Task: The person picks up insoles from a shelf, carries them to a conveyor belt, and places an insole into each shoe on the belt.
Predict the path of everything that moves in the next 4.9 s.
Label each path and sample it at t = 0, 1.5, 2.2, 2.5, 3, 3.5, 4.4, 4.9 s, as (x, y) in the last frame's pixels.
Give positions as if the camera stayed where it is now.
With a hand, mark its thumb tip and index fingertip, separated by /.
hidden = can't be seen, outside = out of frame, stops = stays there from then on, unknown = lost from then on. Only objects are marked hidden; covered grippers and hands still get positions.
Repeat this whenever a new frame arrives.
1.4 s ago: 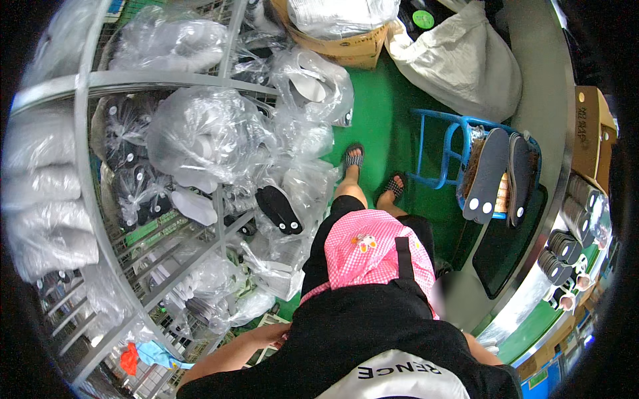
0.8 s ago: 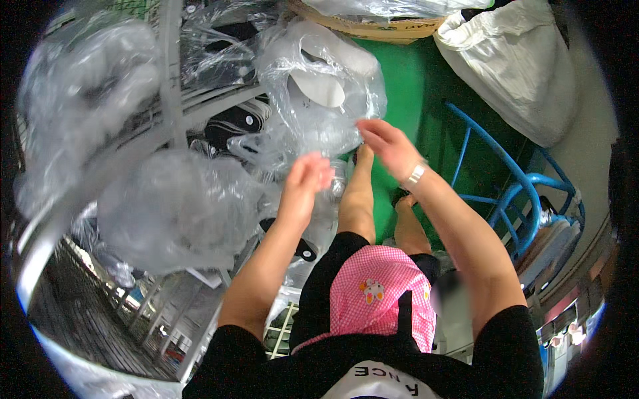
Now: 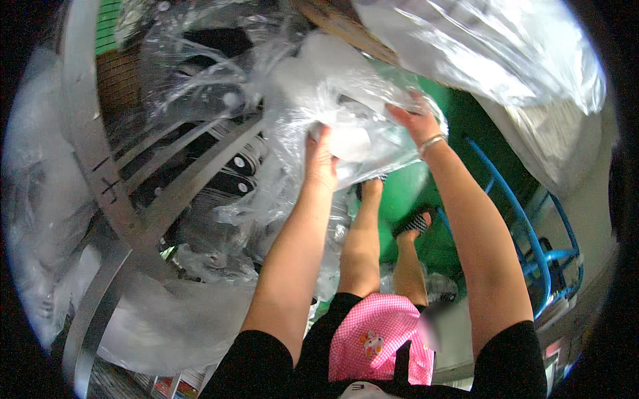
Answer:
stack of black and grey insoles: hidden (423, 362) outside outside (475, 396) (486, 376) (447, 390) (452, 384)
stack of black and grey insoles: hidden (395, 345) (507, 398) outside (497, 392) (517, 372) (455, 392) (458, 389)
left hand: (331, 124)/(322, 121) (403, 358)/(394, 337) outside outside outside/(503, 385) (513, 380)/(517, 368) (467, 385)/(462, 392) (462, 387)/(479, 383)
right hand: (388, 107)/(402, 94) outside/(426, 397) outside outside outside (471, 379)/(477, 381) (443, 397)/(444, 386) (443, 390)/(438, 388)

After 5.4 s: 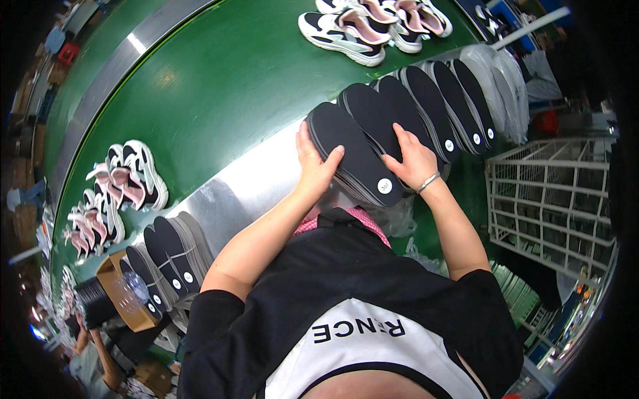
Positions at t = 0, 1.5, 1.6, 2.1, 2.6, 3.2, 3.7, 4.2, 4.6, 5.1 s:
left hand: (341, 151)/(303, 126) (303, 341)/(302, 340) (297, 337)/(296, 337) (274, 331)/(269, 336) (284, 333)/(287, 343) (299, 352)/(295, 357) (293, 352)/(292, 358) (286, 332)/(287, 340) (274, 331)/(270, 338) (287, 342)/(289, 344)
right hand: (388, 158)/(398, 125) (237, 201)/(232, 185) (245, 191)/(234, 167) (231, 237)/(232, 234) (233, 215)/(236, 208) (259, 170)/(242, 153) (252, 213)/(232, 198) (238, 226)/(235, 219) (244, 201)/(233, 185) (248, 195)/(231, 174)

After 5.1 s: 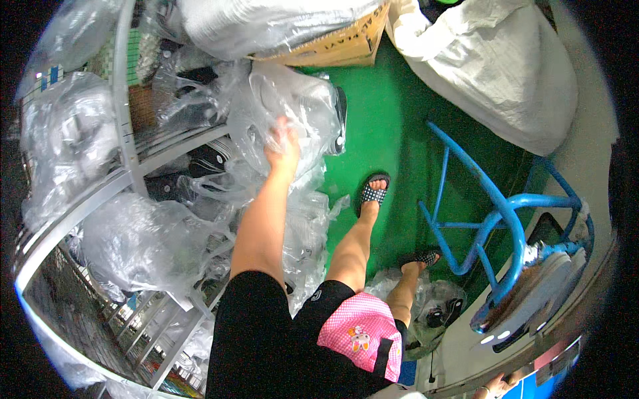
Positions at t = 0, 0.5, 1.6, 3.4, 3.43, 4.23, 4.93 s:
thin bunch of insoles: (283, 125) outside outside hidden hidden hidden hidden
clear plastic bag of insoles: (285, 118) outside hidden hidden hidden hidden hidden
black and white sneaker with pink lining: hidden hidden outside (515, 369) (515, 366) (515, 373) (503, 394)
black and white sneaker with pink lining: hidden hidden outside (503, 383) (503, 381) (505, 381) outside
left hand: (292, 128)/(284, 123) outside outside/(474, 397) (515, 369)/(526, 360) (516, 367)/(527, 358) (518, 367)/(524, 361) (504, 392)/(515, 387)
right hand: (507, 369)/(517, 376) (481, 383)/(494, 384) outside outside outside outside outside

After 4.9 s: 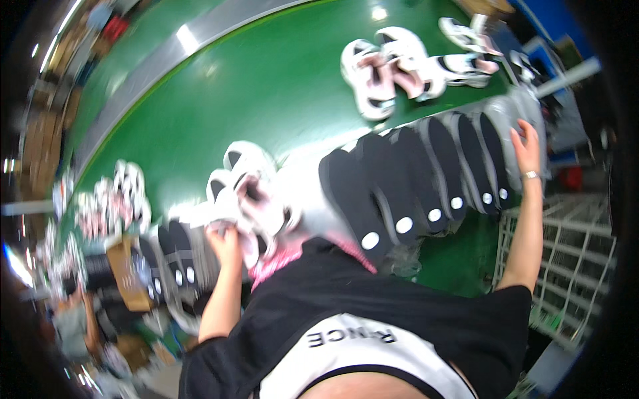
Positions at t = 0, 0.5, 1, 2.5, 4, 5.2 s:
black and white sneaker with pink lining: (238, 214) (246, 216) (250, 222) (253, 215) (227, 220) (227, 220)
black and white sneaker with pink lining: (262, 187) (252, 194) (252, 194) (252, 194) (278, 184) (285, 195)
black insole: hidden (353, 194) (237, 247) (263, 209) (223, 231) (223, 231)
black insole: hidden hidden hidden hidden (427, 158) (318, 195)
left hand: (234, 227)/(222, 220) (233, 204)/(232, 199) (238, 195)/(244, 194) (257, 214)/(248, 194) (279, 165)/(269, 151) (281, 177)/(275, 173)
right hand: (511, 132)/(519, 122) (355, 202)/(374, 181) (284, 251)/(286, 247) (282, 227)/(283, 219) (415, 176)/(437, 162) (309, 216)/(316, 212)

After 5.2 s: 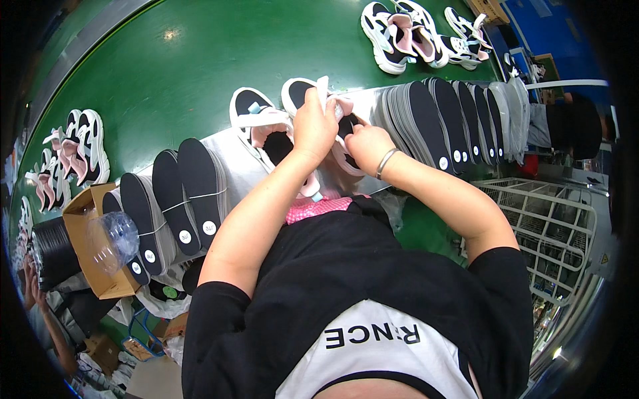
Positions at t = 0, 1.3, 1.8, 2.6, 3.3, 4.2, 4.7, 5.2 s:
black and white sneaker with pink lining: (268, 138) (268, 138) (268, 138) (268, 138) (268, 138) (197, 64) (168, 60) (168, 60)
black and white sneaker with pink lining: (324, 125) (334, 126) (330, 128) (336, 136) (346, 130) (246, 53) (226, 51) (226, 51)
black and white sneaker with pink lining: (384, 38) (384, 38) (384, 38) (384, 38) (384, 38) (384, 38) (360, 36) (342, 29)
black and white sneaker with pink lining: (421, 34) (421, 34) (421, 34) (421, 34) (421, 34) (421, 34) (394, 22) (379, 34)
black insole: (278, 147) (278, 147) (278, 147) (278, 147) (278, 147) (197, 59) (172, 58) (172, 58)
black insole: (348, 132) (352, 135) (350, 142) (350, 153) (365, 147) (244, 61) (223, 50) (223, 50)
left hand: (333, 100)/(321, 96) (335, 99)/(321, 94) (324, 120)/(314, 109) (327, 96)/(321, 97) (154, 185)/(150, 176) (233, 50)/(211, 19) (124, 299)/(128, 312) (133, 307)/(137, 305)
right hand: (351, 150)/(357, 147) (371, 167)/(368, 161) (376, 169)/(373, 158) (346, 114)/(344, 109) (387, 142)/(386, 126) (389, 83)/(385, 69) (420, 56)/(411, 46) (394, 44)/(392, 40)

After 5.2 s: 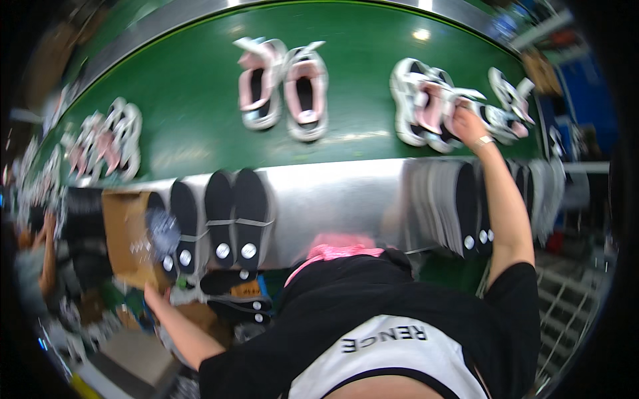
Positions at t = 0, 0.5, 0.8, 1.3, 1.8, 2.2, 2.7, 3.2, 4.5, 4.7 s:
black and white sneaker with pink lining: (414, 102) (392, 110) (378, 190) (393, 202) (355, 198) (354, 195) (354, 192) (356, 193) (339, 189) (339, 189)
black and white sneaker with pink lining: (444, 110) (423, 115) (410, 172) (404, 174) (404, 174) (404, 174) (404, 174) (404, 174) (404, 184) (393, 180)
black insole: hidden hidden (469, 210) (468, 198) (370, 213) (377, 222) (372, 196) (374, 193) (337, 193) (337, 193)
left hand: (144, 278)/(148, 278) (218, 188)/(205, 164) (377, 210)/(359, 175) (384, 181)/(385, 176) (365, 169)/(358, 172) (366, 177)/(363, 171) (355, 192)/(357, 167) (358, 193)/(360, 168) (413, 203)/(415, 166) (414, 183)/(406, 163)
right hand: (454, 122)/(454, 117) (419, 132)/(423, 134) (397, 220)/(401, 219) (454, 213)/(468, 206) (383, 236)/(384, 234) (381, 252)/(395, 239) (364, 215)/(367, 214) (363, 214)/(360, 200) (469, 212)/(483, 207) (484, 210)/(489, 209)

